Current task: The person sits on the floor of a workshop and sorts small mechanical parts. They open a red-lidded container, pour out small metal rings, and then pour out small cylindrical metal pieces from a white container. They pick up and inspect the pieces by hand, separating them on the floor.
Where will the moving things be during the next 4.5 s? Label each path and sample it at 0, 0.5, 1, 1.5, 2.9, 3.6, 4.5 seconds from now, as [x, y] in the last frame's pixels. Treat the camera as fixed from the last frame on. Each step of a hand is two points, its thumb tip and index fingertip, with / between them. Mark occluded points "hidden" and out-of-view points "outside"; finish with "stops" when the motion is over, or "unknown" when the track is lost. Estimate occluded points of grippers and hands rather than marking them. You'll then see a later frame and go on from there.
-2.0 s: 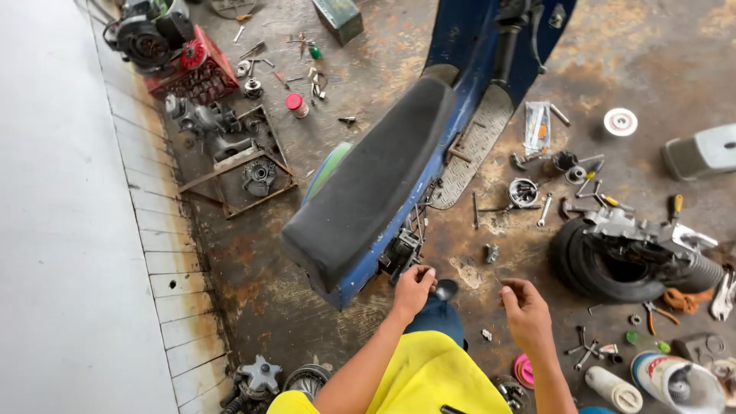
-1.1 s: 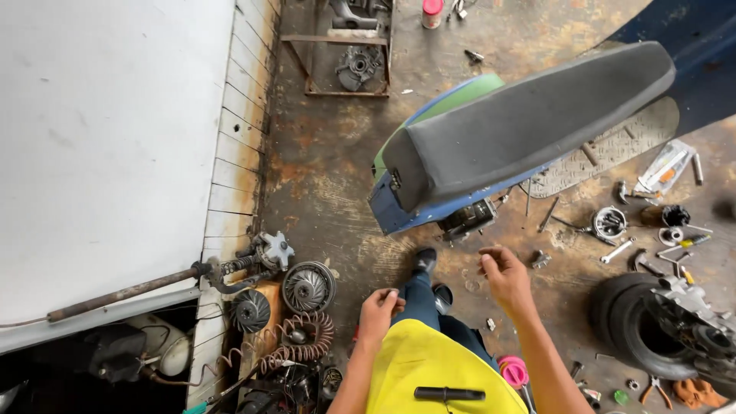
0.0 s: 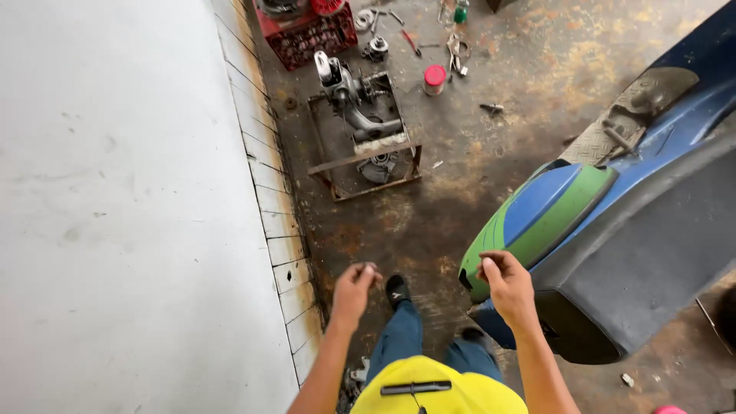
small metal fastener: hidden hidden hidden hidden [416, 48] [429, 48] [434, 51]
left hand: [369, 269]/[376, 267] [401, 170]/[409, 170] [450, 33]/[458, 35] outside [419, 45]/[421, 50] [430, 46]/[433, 50] [438, 49]/[439, 55]
right hand: [489, 262]/[481, 256] [500, 157]/[492, 154] outside outside [450, 25]/[448, 25] [453, 18]/[449, 16] [449, 27]/[448, 25]

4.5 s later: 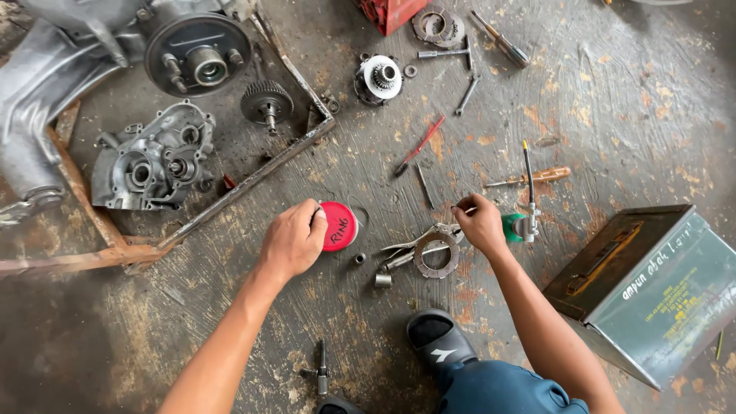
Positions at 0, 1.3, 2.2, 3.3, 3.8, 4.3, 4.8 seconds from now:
small dark washer: [458, 208] [412, 210] [401, 223] [395, 216] [389, 207] [385, 202] [322, 168]
left hand: [321, 217]/[318, 224] [303, 231]/[301, 238] [306, 240]/[305, 246] [312, 242]/[314, 238] [312, 239]/[313, 236] [305, 234]/[307, 236] [269, 225]/[272, 234]
right hand: [453, 212]/[460, 209] [415, 210]/[420, 209] [406, 218]/[405, 219] [400, 214]/[402, 214] [394, 205]/[395, 206] [390, 200]/[391, 201] [322, 165]/[316, 162]

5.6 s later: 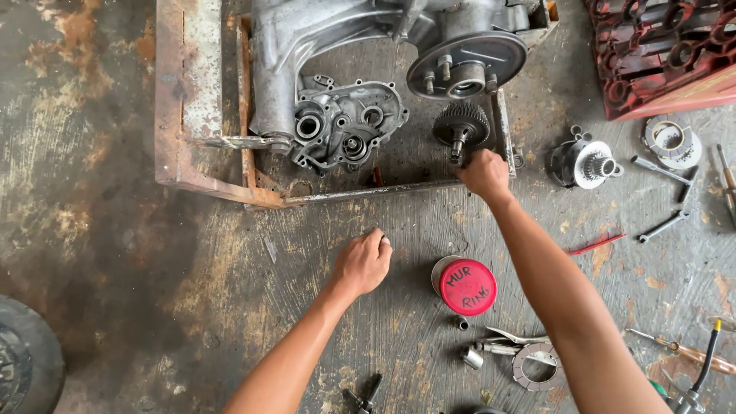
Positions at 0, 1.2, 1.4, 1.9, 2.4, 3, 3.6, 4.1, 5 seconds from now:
small metal fastener: [384, 238] [359, 235] [361, 234] [357, 232] [341, 230] [333, 236] [338, 234] [331, 220] hidden
left hand: [385, 244]/[381, 252] [360, 240]/[357, 249] [361, 239]/[358, 248] [357, 240]/[355, 248] [341, 233]/[339, 243] [332, 240]/[330, 248] [338, 237]/[336, 247] [335, 223]/[339, 232] [464, 328]/[474, 282]
right hand: [458, 172]/[472, 170] [417, 169]/[420, 166] [406, 172]/[412, 169] [381, 124]/[386, 119] [368, 104]/[369, 98] [355, 180]/[366, 186] [353, 181]/[365, 182] [370, 121]/[366, 116] [507, 313]/[513, 264]

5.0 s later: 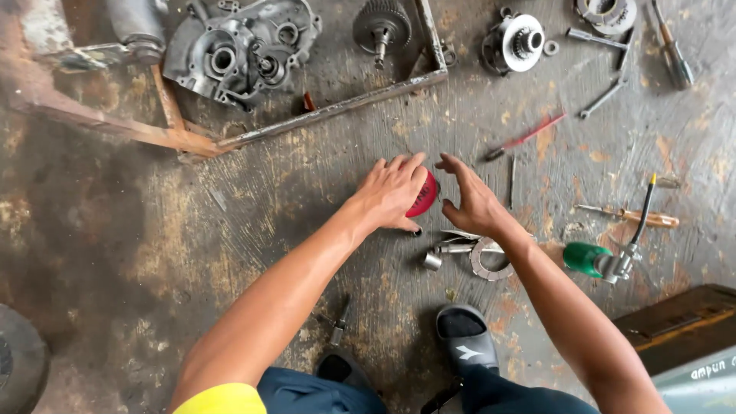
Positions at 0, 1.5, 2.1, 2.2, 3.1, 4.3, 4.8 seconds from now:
red jar lid labeled MUR RING: [416, 193] [402, 201] [392, 206] [391, 207] [395, 202] [344, 187] [314, 184]
white plastic jar of nuts and washers: hidden [410, 209] [402, 210] [402, 210] [407, 211] [397, 198] [397, 198]
left hand: [410, 228]/[411, 181] [384, 222]/[401, 180] [391, 226]/[390, 171] [370, 225]/[396, 177] [379, 224]/[400, 184] [368, 216]/[339, 179] [356, 165]/[352, 158]
right hand: [449, 205]/[445, 154] [397, 226]/[406, 171] [388, 230]/[401, 176] [389, 230]/[401, 177] [395, 231]/[407, 180] [430, 196]/[426, 165] [407, 193]/[402, 186]

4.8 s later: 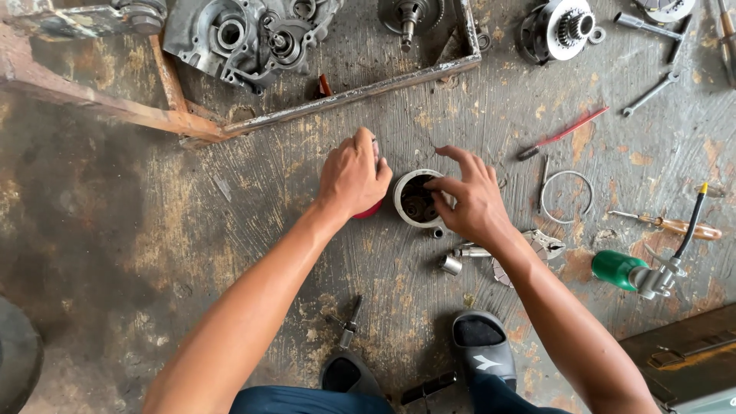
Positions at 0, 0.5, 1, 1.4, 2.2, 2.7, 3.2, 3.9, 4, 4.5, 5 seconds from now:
small metal fastener: [376, 147] [370, 146] [379, 154] [394, 160] [392, 159] stops
left hand: [378, 161]/[374, 152] [375, 165]/[367, 155] [388, 172]/[377, 161] [398, 179]/[390, 166] [396, 177]/[388, 166] [392, 177]/[386, 168] [397, 177]/[391, 170] [390, 180]/[384, 174] stops
right hand: [434, 194]/[428, 186] [431, 200]/[431, 196] [439, 215]/[442, 214] [425, 209]/[433, 197] [419, 239]/[440, 210] [421, 239]/[434, 216] [420, 231]/[409, 211] [424, 233]/[416, 215] [430, 234]/[425, 212] [432, 234]/[424, 215] [415, 233]/[420, 206]

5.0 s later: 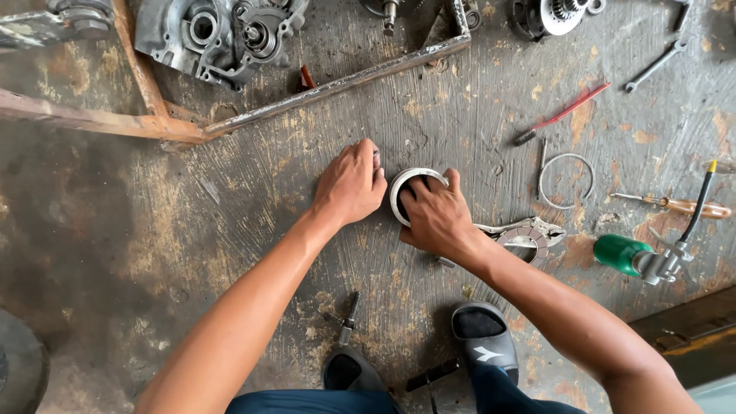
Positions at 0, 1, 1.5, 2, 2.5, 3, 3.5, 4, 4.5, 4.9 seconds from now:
red jar lid labeled MUR RING: hidden [341, 198] [324, 204] [336, 218] [330, 221] [328, 218] [321, 220] stops
white plastic jar of nuts and washers: [420, 198] [414, 203] [420, 177] [413, 176] [416, 174] [424, 171] [424, 169] [420, 174] [423, 169] [432, 165]
bunch of small metal washers and nuts: hidden [413, 205] [391, 209] [373, 213] [372, 216] [372, 221] [372, 221] [372, 221] [372, 221] [387, 215]
left hand: [377, 173]/[372, 166] [345, 204]/[326, 180] [351, 213]/[321, 197] [356, 228]/[332, 207] [355, 230]/[331, 210] [362, 219]/[349, 201] [389, 198]/[386, 190] [363, 193]/[351, 187] [363, 194]/[360, 188] [388, 191]/[383, 190]
right hand: [409, 228]/[412, 200] [396, 234]/[430, 167] [419, 190]/[389, 160] [427, 195]/[387, 162] [427, 191]/[389, 163] [435, 187]/[397, 163] [438, 188]/[398, 159] [432, 186]/[390, 169] [438, 185]/[395, 162] [448, 191]/[412, 153]

